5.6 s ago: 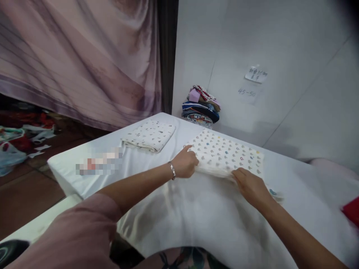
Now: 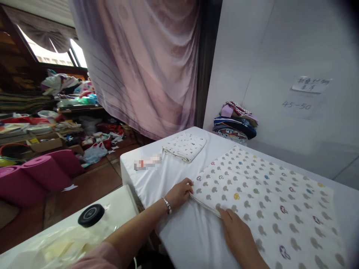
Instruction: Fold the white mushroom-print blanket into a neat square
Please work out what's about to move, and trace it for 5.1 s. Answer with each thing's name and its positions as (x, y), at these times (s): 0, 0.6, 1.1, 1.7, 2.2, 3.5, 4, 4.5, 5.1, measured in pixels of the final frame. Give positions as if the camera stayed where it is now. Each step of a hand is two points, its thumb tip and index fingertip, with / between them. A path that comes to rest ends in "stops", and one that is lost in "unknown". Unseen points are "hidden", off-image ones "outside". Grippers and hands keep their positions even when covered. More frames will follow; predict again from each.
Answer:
white mushroom-print blanket: (264, 198) (262, 200) (255, 192) (254, 190) (310, 110) (262, 197) (260, 203) (266, 203) (272, 214)
left hand: (186, 194)/(193, 196) (197, 199)/(208, 197) (199, 190)/(207, 190) (196, 181)/(204, 183) (257, 74)/(257, 71) (200, 190)/(206, 195) (195, 193)/(204, 196) (194, 183)/(196, 184) (195, 189)/(193, 188)
right hand: (230, 223)/(218, 209) (226, 214)/(220, 213) (254, 245)/(242, 224) outside outside unknown

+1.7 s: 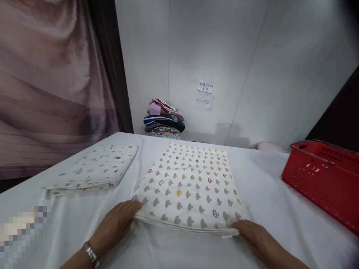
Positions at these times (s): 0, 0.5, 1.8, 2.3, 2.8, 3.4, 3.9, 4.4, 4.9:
white mushroom-print blanket: (191, 183) (206, 107) (197, 186) (197, 191) (200, 189) (205, 195) (208, 199) (208, 198) (207, 194)
left hand: (129, 214)/(142, 207) (165, 74)/(165, 72) (135, 223)/(146, 223) (130, 233)/(143, 226) (125, 220)/(131, 216) (130, 225)/(127, 224) (119, 253)/(123, 228) (120, 242)/(124, 233) (118, 244)/(124, 235)
right hand: (242, 230)/(231, 227) (264, 86)/(260, 84) unknown

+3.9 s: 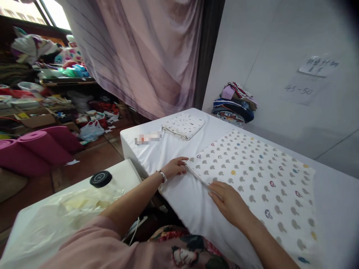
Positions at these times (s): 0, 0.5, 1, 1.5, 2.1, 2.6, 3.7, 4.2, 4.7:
left hand: (186, 169)/(189, 160) (186, 165)/(188, 163) (185, 165)/(188, 164) (186, 168)/(186, 159) (191, 173)/(189, 171) (193, 174)/(195, 176) (195, 177)/(198, 178) stops
right hand: (213, 191)/(207, 192) (195, 173)/(194, 172) (197, 173)/(194, 173) (197, 174)/(195, 175) (199, 173)/(196, 176) (198, 173)/(196, 176) (198, 175)/(197, 177) (202, 171)/(198, 170) (203, 170)/(199, 168)

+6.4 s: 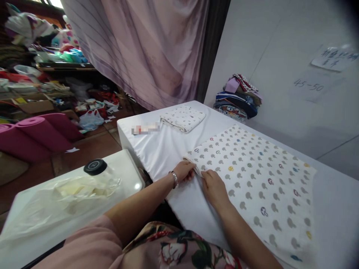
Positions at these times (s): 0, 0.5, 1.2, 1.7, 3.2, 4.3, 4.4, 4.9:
white mushroom-print blanket: (255, 177) (256, 177) (252, 174) (252, 171) (247, 170) (250, 168) stops
left hand: (196, 165)/(194, 171) (197, 169)/(194, 176) (198, 167)/(193, 176) (198, 167)/(194, 173) (200, 171)/(210, 175) (206, 174)/(208, 175) stops
right hand: (204, 178)/(199, 175) (204, 180)/(199, 175) (229, 198)/(216, 184) (244, 208)/(229, 192) (228, 197)/(221, 189) (234, 199)/(227, 185) (235, 202)/(228, 192) (237, 207)/(230, 198)

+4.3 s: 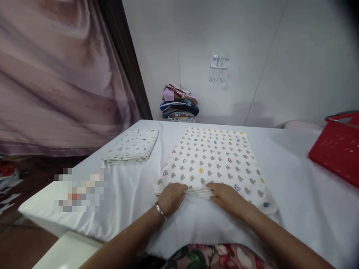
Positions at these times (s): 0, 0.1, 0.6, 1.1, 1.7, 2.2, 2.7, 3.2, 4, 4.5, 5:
white mushroom-print blanket: (213, 162) (213, 163) (214, 164) (215, 165) (214, 165) (215, 166) (214, 166) (213, 168) (210, 167) (211, 166) (216, 179)
left hand: (184, 193)/(187, 191) (185, 193)/(187, 192) (186, 194)/(188, 193) (185, 199)/(190, 195) (191, 200)/(193, 199) (193, 200)/(196, 198) (193, 202)/(193, 203) (191, 206)/(192, 208) (179, 200)/(190, 198) (160, 190)/(170, 186) (162, 185)/(161, 189)
right hand: (215, 197)/(205, 189) (217, 199)/(209, 194) (220, 202)/(213, 198) (215, 203)/(208, 199) (212, 203)/(205, 201) (210, 204)/(206, 204) (210, 206)/(206, 206) (208, 210)/(207, 211) (243, 219)/(234, 203) (261, 212)/(250, 200) (284, 203)/(279, 206)

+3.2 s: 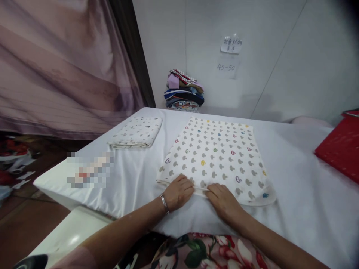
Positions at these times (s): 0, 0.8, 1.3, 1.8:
white mushroom-print blanket: (216, 157) (212, 156) (214, 155) (219, 167)
left hand: (192, 191)/(193, 193) (180, 185)/(191, 184) (163, 175)/(172, 171) (166, 169)/(164, 173)
right hand: (209, 196)/(207, 197) (241, 206)/(234, 191) (260, 201)/(250, 190) (285, 194)/(279, 197)

